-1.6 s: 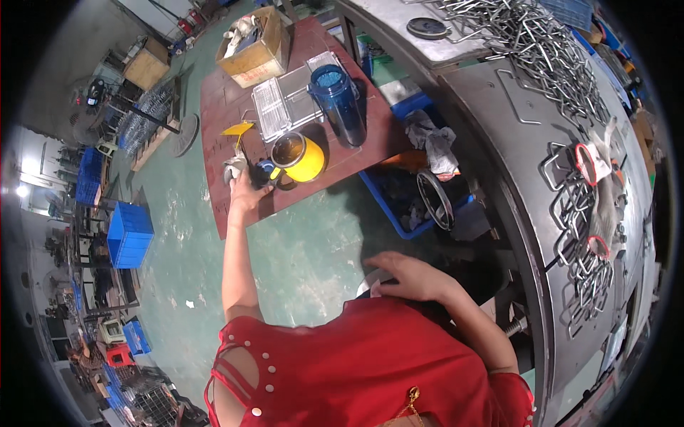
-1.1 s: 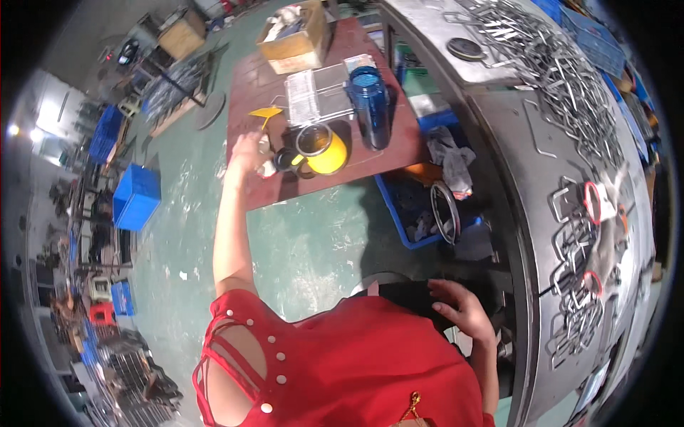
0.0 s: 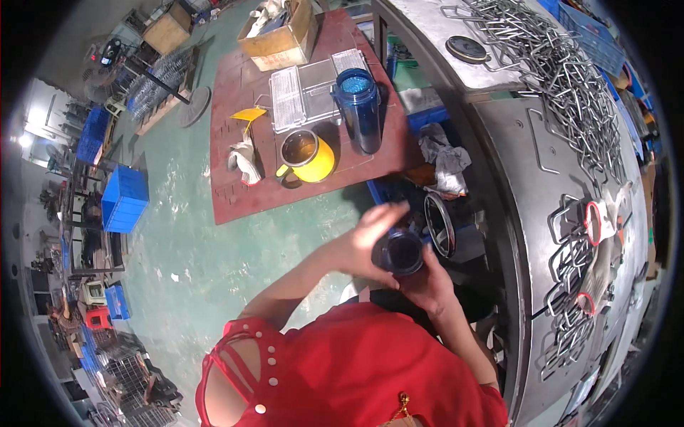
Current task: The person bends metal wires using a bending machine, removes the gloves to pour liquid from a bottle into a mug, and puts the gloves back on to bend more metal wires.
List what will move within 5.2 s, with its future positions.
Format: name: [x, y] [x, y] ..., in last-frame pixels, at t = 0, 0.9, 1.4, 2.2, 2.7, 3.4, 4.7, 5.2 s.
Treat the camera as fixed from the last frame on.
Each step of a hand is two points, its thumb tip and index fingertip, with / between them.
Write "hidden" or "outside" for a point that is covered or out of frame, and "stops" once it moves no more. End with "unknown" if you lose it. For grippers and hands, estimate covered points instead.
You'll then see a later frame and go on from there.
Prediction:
blue translucent bottle: [360, 112] [359, 110] [361, 110] [366, 106] [432, 196] [465, 121] [318, 26] [322, 19]
dark bottle cap: [399, 252] [361, 84] [363, 84] [366, 63] [429, 59] [446, 15] [302, 4] outside
left hand: [390, 278]/[400, 213] [386, 117]/[346, 92] [387, 118]/[348, 92] [389, 114]/[354, 77] [376, 185]/[471, 120] [487, 109]/[444, 27] [329, 14]/[294, 6] [314, 12]/[307, 13]
right hand: [428, 239]/[399, 234] [374, 106]/[325, 76] [372, 106]/[325, 69] [373, 91]/[336, 25] [500, 167]/outside [500, 59]/outside [458, 327]/[452, 316] [459, 336]/[456, 318]

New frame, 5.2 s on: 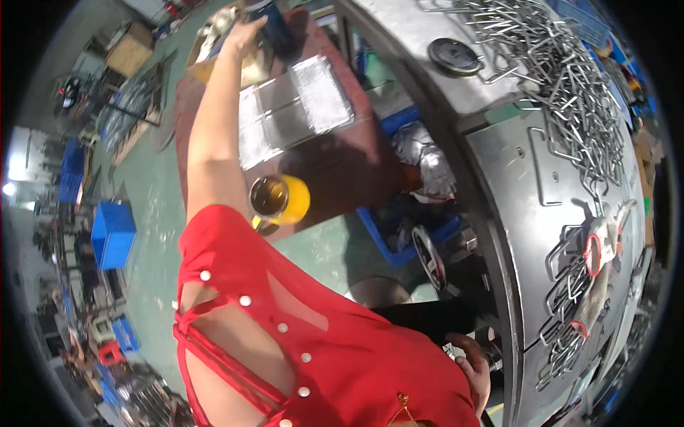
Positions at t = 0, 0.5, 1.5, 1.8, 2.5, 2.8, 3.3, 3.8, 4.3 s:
yellow mug: [280, 200] [279, 199] [209, 305] [258, 417] [314, 421] [340, 402] [352, 377] [285, 269] [179, 116]
round black mug lid: [454, 57] [454, 57] [445, 49] [458, 44] [520, 71] [503, 86] outside [239, 294] [167, 107]
left hand: [266, 19]/[259, 21] [270, 223]/[267, 214] [175, 300]/[179, 249] [220, 414]/[193, 363] outside outside/[186, 425] [268, 388]/[259, 347] [263, 272]/[262, 255] [170, 125]/[175, 132]
right hand: [455, 362]/[452, 342] [452, 359]/[449, 342] [427, 56]/[460, 22] [446, 54]/[478, 17] [540, 49]/[520, 41] [541, 65]/[518, 44] [481, 317]/[477, 258] [313, 359]/[270, 298] [447, 354]/[448, 328]

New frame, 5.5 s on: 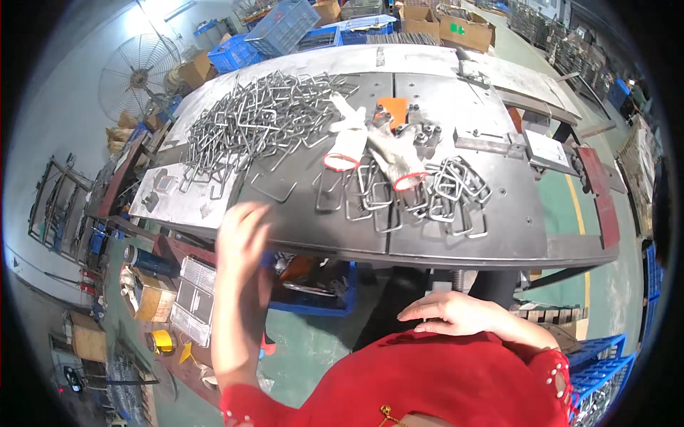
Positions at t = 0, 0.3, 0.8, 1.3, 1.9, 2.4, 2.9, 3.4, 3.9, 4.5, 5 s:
white work glove with red cuff: [348, 139] [347, 132] [418, 79] [460, 109] [457, 78] [455, 100] [458, 103] [448, 104] [456, 100] [507, 113] [529, 133]
left hand: [265, 230]/[264, 210] [331, 138]/[337, 125] [395, 61]/[398, 51] [424, 95]/[424, 82] [435, 68]/[431, 60] [434, 80]/[435, 67] [433, 81]/[437, 68] [419, 78]/[423, 65] [439, 67]/[445, 62] [491, 99]/[484, 89] [532, 132]/[521, 125]
right hand: [419, 333]/[403, 320] [490, 302]/[478, 286] [442, 104]/[446, 75] [456, 93]/[458, 81] [453, 86]/[450, 72] unknown

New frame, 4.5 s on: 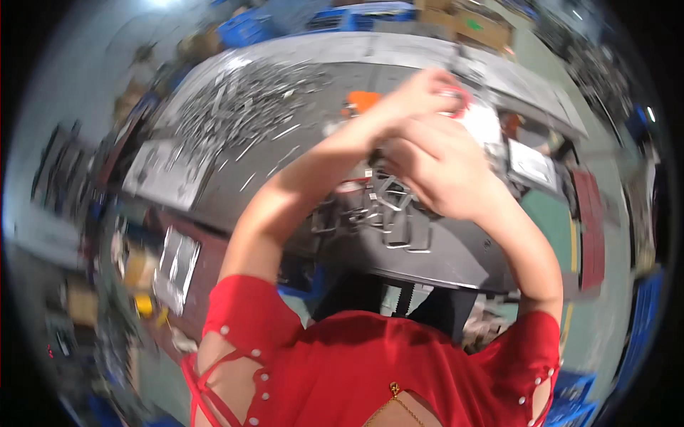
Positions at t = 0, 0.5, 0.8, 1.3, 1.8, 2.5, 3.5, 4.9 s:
white work glove with red cuff: [481, 120] [502, 146] [471, 152] [427, 56] [433, 77] [449, 75] [448, 79] hidden
soiled work glove with red cuff: [348, 157] [348, 157] [348, 157] [348, 157] [348, 157] [348, 157] hidden [348, 139]
left hand: [462, 103]/[459, 89] [511, 145]/[501, 134] [495, 120]/[493, 119] [432, 82]/[436, 71] [437, 118]/[443, 112] [439, 148]/[426, 144] [441, 119]/[441, 113] [339, 146]/[332, 134]
right hand: [399, 181]/[406, 162] [524, 157]/[519, 148] [487, 117]/[473, 99] [423, 93]/[419, 90] [407, 60]/[401, 59] [458, 34]/[439, 19] [405, 51]/[432, 20] [361, 132]/[388, 127]

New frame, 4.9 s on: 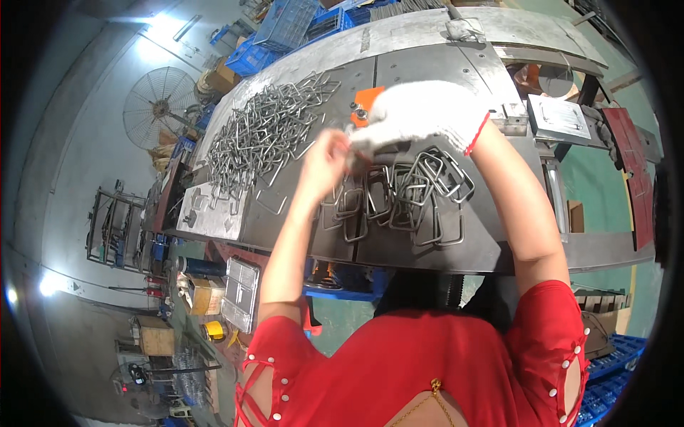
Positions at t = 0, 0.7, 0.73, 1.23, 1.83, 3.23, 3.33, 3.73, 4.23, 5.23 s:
soiled work glove with red cuff: [358, 144] [384, 89] [386, 86] [342, 63] [329, 74] [336, 52] [340, 54] hidden hidden hidden
bent metal wire: hidden hidden hidden hidden hidden hidden hidden hidden [325, 140] [381, 98]
left hand: [354, 152]/[346, 141] [373, 56]/[372, 43] [371, 55]/[369, 44] [314, 71]/[328, 60] [309, 65]/[339, 57] [382, 52]/[374, 56] [384, 62]/[373, 60] [390, 45]/[395, 36] [313, 148]/[317, 136] [361, 113]/[364, 100]
right hand: [358, 138]/[391, 122] [374, 59]/[377, 71] [377, 58]/[379, 70] [343, 115]/[356, 113] [353, 116]/[361, 114] [336, 89]/[338, 68] [348, 84]/[345, 68] [326, 131]/[319, 113] [386, 105]/[394, 94] [388, 75]/[383, 72]

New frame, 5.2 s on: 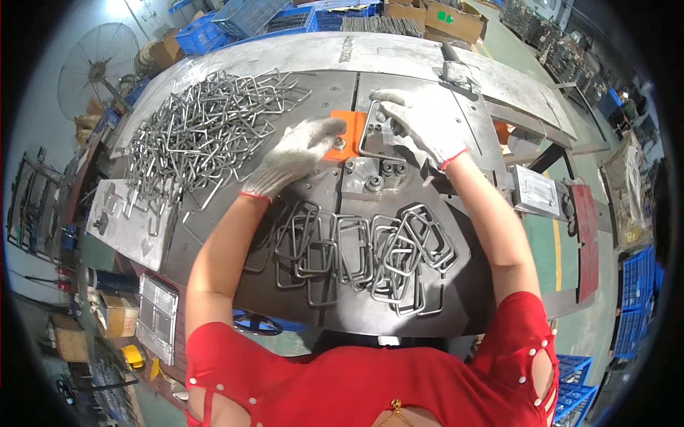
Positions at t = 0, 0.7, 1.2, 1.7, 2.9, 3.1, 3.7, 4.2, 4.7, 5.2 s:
bent metal wire: [193, 232] [193, 232] [193, 232] [193, 232] [193, 232] [193, 232] [218, 196] [371, 83] [382, 115] [384, 120]
left hand: [335, 139]/[341, 123] [268, 172]/[271, 151] [316, 165]/[321, 145] [348, 158]/[356, 146] [171, 151]/[171, 141] [208, 257]/[205, 236] [211, 209]/[207, 198] [345, 70]/[350, 71] [356, 97]/[368, 103] [372, 113]/[382, 117]
right hand: [385, 104]/[375, 97] [384, 109]/[377, 94] [382, 114]/[378, 104] [396, 120]/[389, 111] [416, 119]/[413, 111] [417, 121]/[414, 115] [414, 124]/[412, 116] [404, 118]/[402, 116] [405, 122]/[403, 117] [411, 130]/[402, 115]

